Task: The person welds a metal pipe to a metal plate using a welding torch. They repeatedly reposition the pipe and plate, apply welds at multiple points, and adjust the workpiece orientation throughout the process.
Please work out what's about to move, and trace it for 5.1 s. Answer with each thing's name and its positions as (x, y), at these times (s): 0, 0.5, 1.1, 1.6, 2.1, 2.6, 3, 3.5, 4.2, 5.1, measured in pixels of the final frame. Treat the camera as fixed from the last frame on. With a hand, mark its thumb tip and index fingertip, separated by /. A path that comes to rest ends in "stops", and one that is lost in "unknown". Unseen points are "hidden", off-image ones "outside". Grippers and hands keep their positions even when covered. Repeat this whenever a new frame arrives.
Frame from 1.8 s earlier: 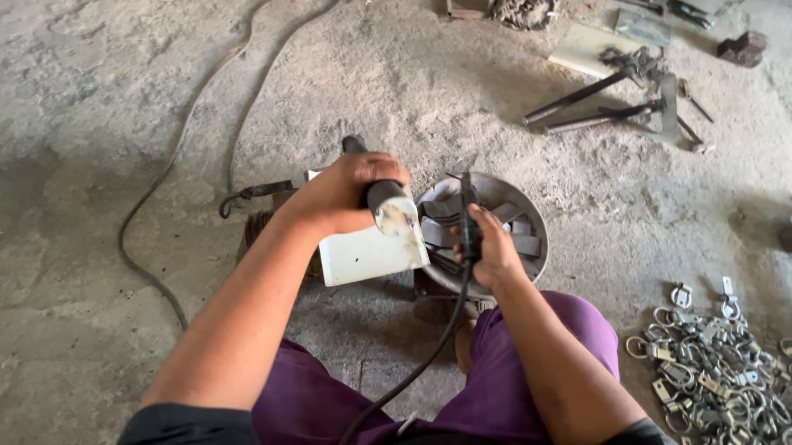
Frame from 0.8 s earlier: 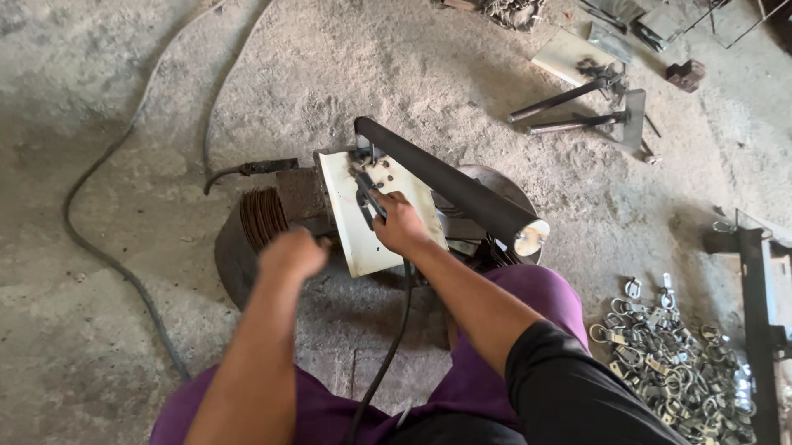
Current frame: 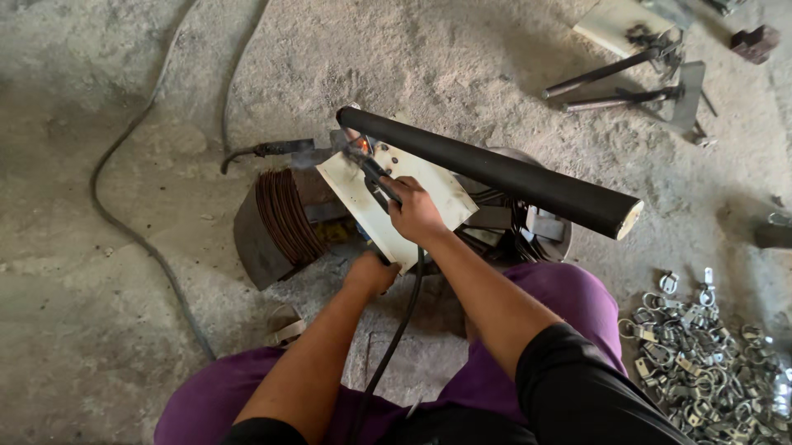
welding electrode holder with cable: (377, 180) (381, 183) (386, 187) (382, 186) (385, 180) (388, 185) (383, 182) (383, 179) (385, 180) (363, 199)
left hand: (398, 265)/(388, 261) (391, 265)/(391, 274) (397, 278)/(401, 276) (384, 324)/(371, 323) (376, 321)/(364, 320) (373, 320)/(361, 320) (372, 320)/(360, 319) (368, 319)/(358, 319) (363, 317)/(354, 318) (353, 315)/(346, 309)
right hand: (393, 202)/(382, 177) (390, 203)/(384, 182) (389, 200)/(385, 184) (392, 201)/(386, 178) (396, 201)/(392, 178) (398, 202)/(392, 182) (395, 202)/(392, 181) (395, 202)/(390, 180) (394, 200)/(391, 178) (389, 218)/(378, 190)

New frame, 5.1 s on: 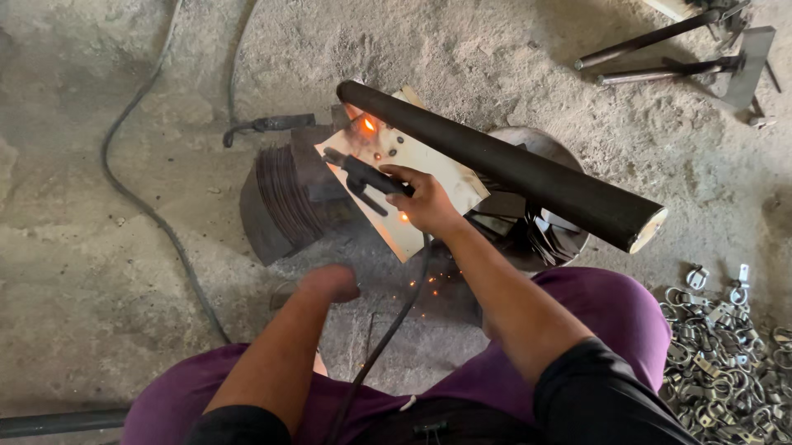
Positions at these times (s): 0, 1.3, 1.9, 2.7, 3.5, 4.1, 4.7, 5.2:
welding electrode holder with cable: (368, 177) (476, 242) (474, 248) (429, 235) (446, 242) (441, 238) (436, 260) (445, 250)
thin welding rod: hidden hidden hidden (271, 264) (382, 251) (388, 248) (352, 206) (357, 200)
left hand: (352, 293)/(346, 287) (359, 224)/(359, 231) (355, 244)/(353, 247) (251, 252)/(243, 242) (360, 282)/(353, 269) (368, 288)/(374, 264) (278, 216)/(271, 213) (285, 202)/(269, 184)
right hand: (394, 200)/(385, 169) (489, 258)/(476, 234) (479, 284)/(474, 238) (434, 261)/(445, 217) (445, 274)/(457, 229) (440, 274)/(450, 230) (431, 287)/(424, 249) (420, 291)/(444, 230)

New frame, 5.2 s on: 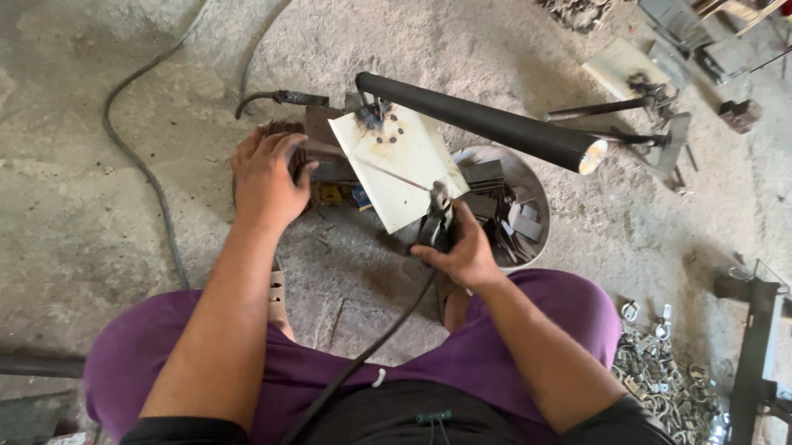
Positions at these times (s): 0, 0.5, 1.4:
welding electrode holder with cable: (437, 219) (400, 208) (403, 210)
left hand: (309, 158)/(299, 140) (326, 153)/(317, 147) (318, 153)/(314, 150)
right hand: (414, 250)/(437, 204) (399, 232)/(407, 186) (401, 235)/(414, 193)

